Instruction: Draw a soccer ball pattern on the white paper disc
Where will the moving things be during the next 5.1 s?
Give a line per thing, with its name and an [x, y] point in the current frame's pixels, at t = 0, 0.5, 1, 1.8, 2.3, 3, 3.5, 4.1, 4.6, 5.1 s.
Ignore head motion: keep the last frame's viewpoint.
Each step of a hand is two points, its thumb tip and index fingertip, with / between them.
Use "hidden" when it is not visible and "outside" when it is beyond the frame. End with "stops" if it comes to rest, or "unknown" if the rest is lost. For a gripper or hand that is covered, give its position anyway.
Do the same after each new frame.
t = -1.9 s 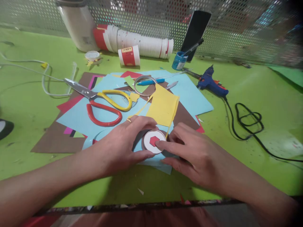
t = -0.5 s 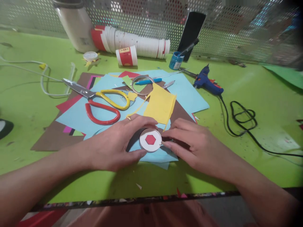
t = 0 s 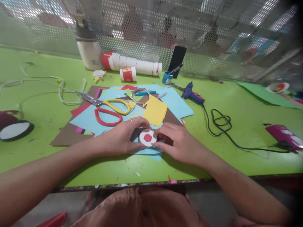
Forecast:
clear silver pen: [162, 95] [162, 95] [162, 95] [181, 81] [196, 70] [184, 105] [183, 108] [179, 112] [172, 115] [166, 114]
left hand: [148, 145]/[149, 129] [150, 148]/[153, 139] [145, 145]/[150, 133] [144, 147]/[153, 141] [144, 146]/[151, 142] [144, 149]/[150, 142] [140, 154]/[150, 145] [146, 161]/[149, 142] [148, 169]/[149, 141] [148, 164]/[149, 141]
right hand: [154, 143]/[155, 139] [154, 137]/[154, 135] [172, 113]/[171, 115] [159, 101]/[158, 96] [190, 86]/[192, 85] [169, 119]/[169, 116] [170, 113]/[168, 121] [165, 117]/[167, 125] [158, 122]/[158, 127] [154, 119]/[157, 126]

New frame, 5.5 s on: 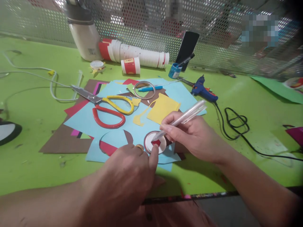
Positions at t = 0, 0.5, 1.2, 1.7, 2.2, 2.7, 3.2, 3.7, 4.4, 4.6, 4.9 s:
left hand: [156, 177]/[156, 147] [157, 179]/[155, 147] [153, 177]/[156, 148] [155, 177]/[156, 148] [152, 176]/[155, 150] [155, 174]/[157, 151] [155, 176]/[155, 149] [155, 173]/[157, 150] [152, 174]/[157, 153] [154, 175]/[157, 152] [154, 174]/[156, 150]

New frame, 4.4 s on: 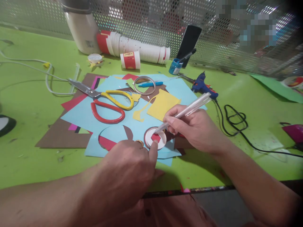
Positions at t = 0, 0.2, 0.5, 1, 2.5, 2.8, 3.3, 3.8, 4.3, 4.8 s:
clear silver pen: [183, 113] [183, 113] [184, 114] [184, 114] [190, 115] [191, 115] [191, 116] [192, 117] [194, 118] [194, 118]
right hand: [165, 119]/[167, 124] [165, 120]/[167, 125] [165, 119]/[167, 124] [165, 120]/[167, 126] [170, 120]/[172, 127] [171, 120]/[173, 125] [170, 121]/[173, 126] [171, 123]/[173, 129] [173, 126]/[175, 133] [173, 126]/[175, 133]

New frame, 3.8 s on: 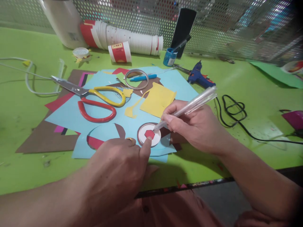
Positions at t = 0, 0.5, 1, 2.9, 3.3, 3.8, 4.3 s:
right hand: [163, 118]/[166, 124] [165, 121]/[168, 128] [165, 121]/[168, 128] [164, 125]/[166, 133] [164, 127]/[167, 133] [164, 126]/[166, 133] [165, 123]/[168, 130]

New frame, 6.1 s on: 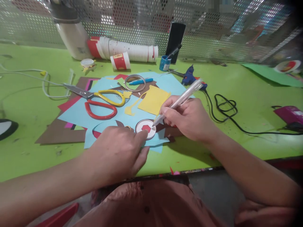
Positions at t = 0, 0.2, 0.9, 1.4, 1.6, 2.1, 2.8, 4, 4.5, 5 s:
clear silver pen: [178, 103] [176, 103] [174, 105] [174, 116] [177, 122] [178, 145] [174, 150] [176, 152] [176, 151] [180, 151]
left hand: [143, 146]/[141, 138] [137, 144]/[143, 139] [127, 135]/[143, 137] [126, 135]/[147, 133] [127, 134]/[147, 133] [126, 136]/[144, 137] [126, 138]/[146, 135] stops
right hand: [161, 110]/[164, 116] [161, 109]/[164, 116] [160, 113]/[163, 120] [154, 124]/[154, 128] [153, 128]/[153, 132] [148, 137]/[158, 148] [149, 137]/[146, 141] [150, 136]/[147, 140] [151, 137]/[148, 142] [153, 138]/[156, 150]

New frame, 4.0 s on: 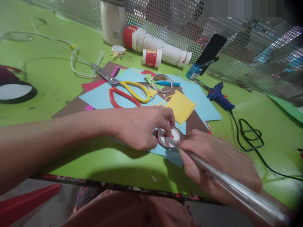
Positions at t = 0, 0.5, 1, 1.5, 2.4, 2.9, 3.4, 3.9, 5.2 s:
clear silver pen: [223, 180] [225, 179] [227, 180] [233, 171] [233, 170] [234, 168] [236, 164] [239, 159] [235, 154]
right hand: [183, 148]/[177, 151] [185, 150]/[179, 154] [185, 150]/[187, 166] [191, 150]/[189, 159] [190, 145]/[183, 150] [191, 145]/[186, 151] [192, 145]/[188, 150] [197, 144]/[193, 152] [192, 143]/[188, 147]

